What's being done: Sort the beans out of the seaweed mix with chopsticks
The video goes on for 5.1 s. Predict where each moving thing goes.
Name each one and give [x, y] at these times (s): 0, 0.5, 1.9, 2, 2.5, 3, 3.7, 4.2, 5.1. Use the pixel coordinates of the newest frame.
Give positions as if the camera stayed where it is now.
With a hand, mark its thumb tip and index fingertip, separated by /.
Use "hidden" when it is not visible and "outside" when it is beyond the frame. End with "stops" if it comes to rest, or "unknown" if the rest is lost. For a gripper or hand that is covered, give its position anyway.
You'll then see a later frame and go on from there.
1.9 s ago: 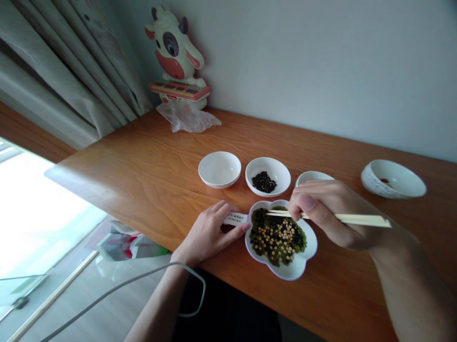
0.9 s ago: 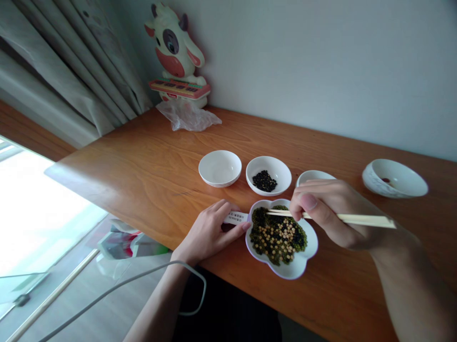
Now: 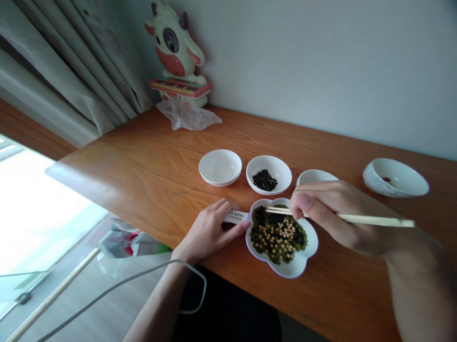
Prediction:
pair of wooden chopsticks: [343, 218] [337, 223] [332, 221] stops
right hand: [294, 203]/[307, 223] [289, 211]/[306, 228] [288, 209]/[299, 227] [289, 209]/[299, 227] [288, 211]/[305, 228] [289, 208]/[299, 227] stops

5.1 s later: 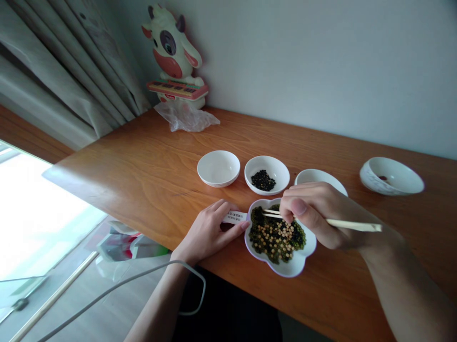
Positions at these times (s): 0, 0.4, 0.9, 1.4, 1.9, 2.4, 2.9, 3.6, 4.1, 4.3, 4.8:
pair of wooden chopsticks: [328, 221] [335, 223] [371, 197] [375, 194] [360, 196] [327, 183] [321, 181] [387, 197] [340, 215] [329, 214] [328, 217]
small black bean: hidden hidden [282, 183] [284, 159] [279, 167] [276, 175] [276, 175] hidden hidden hidden hidden
right hand: [285, 207]/[294, 226] [293, 206]/[298, 227] [410, 167]/[343, 204] [421, 172]/[337, 193] [358, 169]/[321, 193] [316, 160]/[301, 184] [309, 159]/[298, 183] [360, 164]/[337, 204] [299, 195]/[302, 221] [289, 198]/[295, 221] [288, 204]/[296, 223]

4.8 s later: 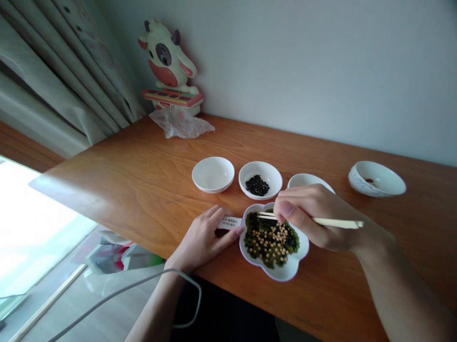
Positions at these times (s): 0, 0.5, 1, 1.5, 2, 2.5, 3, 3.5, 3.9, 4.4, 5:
pair of wooden chopsticks: [316, 220] [322, 222] [322, 222] [325, 224] [320, 229] [315, 231] [316, 229] [316, 230] [313, 229] [316, 224] [320, 217]
right hand: [278, 209]/[287, 227] [281, 208]/[289, 229] [281, 210]/[288, 229] [283, 210]/[290, 232] [277, 221]/[290, 238] [270, 223]/[295, 239] [275, 220]/[294, 235] [275, 220]/[293, 236] [273, 219]/[288, 235] [279, 215]/[287, 233] [283, 206]/[294, 228]

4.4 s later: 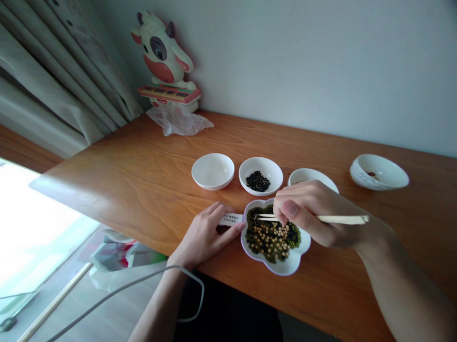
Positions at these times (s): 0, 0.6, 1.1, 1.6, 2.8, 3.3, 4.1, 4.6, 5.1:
pair of wooden chopsticks: [318, 219] [322, 211] [318, 211] [315, 210] [317, 209] stops
right hand: [280, 210]/[289, 228] [284, 201]/[296, 223] [282, 200]/[295, 222] [277, 196]/[290, 219] [285, 197]/[292, 219] [285, 198]/[293, 219] [286, 196]/[293, 220] stops

